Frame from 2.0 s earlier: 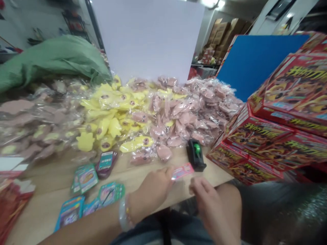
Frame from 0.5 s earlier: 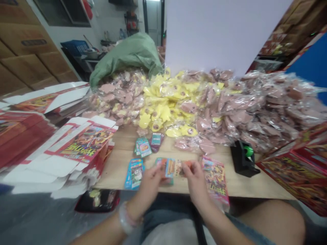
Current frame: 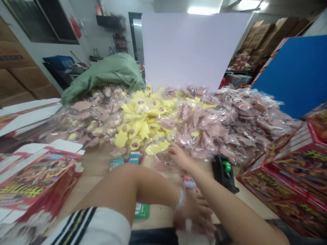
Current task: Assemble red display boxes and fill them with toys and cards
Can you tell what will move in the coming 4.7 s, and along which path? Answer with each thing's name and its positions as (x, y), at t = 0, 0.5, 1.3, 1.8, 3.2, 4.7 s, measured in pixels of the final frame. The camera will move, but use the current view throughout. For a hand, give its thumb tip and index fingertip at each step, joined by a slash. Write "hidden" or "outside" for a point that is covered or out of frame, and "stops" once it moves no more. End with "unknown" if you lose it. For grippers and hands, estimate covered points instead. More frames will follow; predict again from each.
red display box: (193, 208) (181, 182) (190, 179) (191, 199) outside (200, 179)
bunch of picture cards: (165, 159) (204, 140) hidden hidden hidden hidden
wrapped yellow toy: (157, 147) (203, 130) hidden hidden hidden hidden
left hand: (184, 230)/(211, 235) (190, 209)/(197, 173) (213, 197)/(202, 160) (212, 220)/(196, 174) outside/(178, 201) (202, 183)/(201, 178)
right hand: (169, 152)/(169, 154) (202, 140)/(198, 144) (215, 168)/(212, 160) (206, 214)/(198, 212) outside/(184, 240) (236, 196)/(239, 200)

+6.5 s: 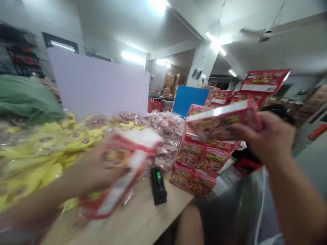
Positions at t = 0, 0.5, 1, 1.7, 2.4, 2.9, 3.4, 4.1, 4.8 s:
red display box: (222, 122) (218, 125) (215, 126) stops
red display box: hidden (196, 149) (170, 226) outside outside outside (122, 208) (132, 200) (132, 190)
right hand: (217, 128)/(227, 127) (216, 122)/(218, 107) unknown

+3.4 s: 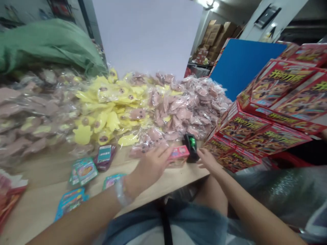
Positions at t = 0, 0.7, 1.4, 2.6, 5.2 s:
red display box: (176, 155) (179, 152) (175, 146) (165, 179) (191, 165)
bunch of picture cards: hidden hidden hidden (92, 160) (222, 170)
wrapped yellow toy: (128, 140) (128, 140) (128, 140) (128, 140) (203, 167)
left hand: (167, 164)/(172, 152) (170, 158)/(175, 146) (167, 153)/(172, 140) (80, 177)/(90, 173) (195, 181)/(202, 153)

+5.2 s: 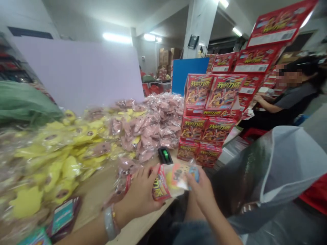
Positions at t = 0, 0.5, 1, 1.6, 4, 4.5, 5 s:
red display box: (153, 184) (158, 223) (164, 239) outside (184, 126) (227, 93) hidden
red display box: hidden hidden hidden hidden hidden (193, 128) (157, 220)
left hand: (164, 199)/(163, 166) (154, 220)/(152, 185) (163, 240)/(152, 214) outside/(135, 213) unknown
right hand: (182, 173)/(181, 169) (153, 208)/(151, 212) (166, 214)/(158, 207) (146, 241)/(136, 236) (184, 129)/(196, 122) (223, 83)/(226, 70) unknown

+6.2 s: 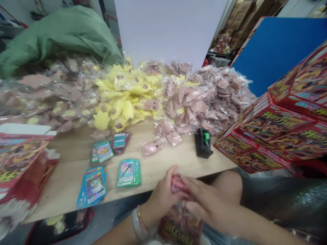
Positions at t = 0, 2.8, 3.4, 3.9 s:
red display box: (181, 212) (153, 155) (175, 169) (192, 160)
bunch of picture cards: hidden (86, 126) (215, 132) (224, 179)
wrapped yellow toy: hidden hidden (202, 131) (208, 170)
left hand: (186, 195)/(178, 168) (91, 140)/(90, 131) (164, 164)/(179, 155) (185, 173)/(198, 150)
right hand: (186, 204)/(176, 183) (88, 121)/(91, 122) (211, 133)/(210, 130) (223, 172)/(220, 169)

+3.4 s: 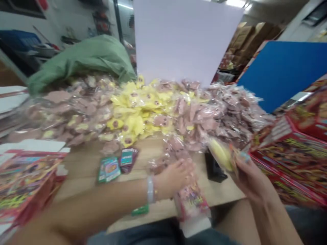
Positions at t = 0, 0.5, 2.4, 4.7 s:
red display box: (190, 197) (209, 187) (185, 208) hidden
bunch of picture cards: (236, 158) (248, 214) hidden hidden
wrapped yellow toy: (221, 154) (227, 200) hidden hidden
left hand: (177, 188)/(194, 180) (200, 202)/(214, 174) (184, 212)/(176, 184) (24, 174)/(17, 162)
right hand: (232, 160)/(229, 154) (247, 205)/(241, 199) (188, 206)/(179, 206) unknown

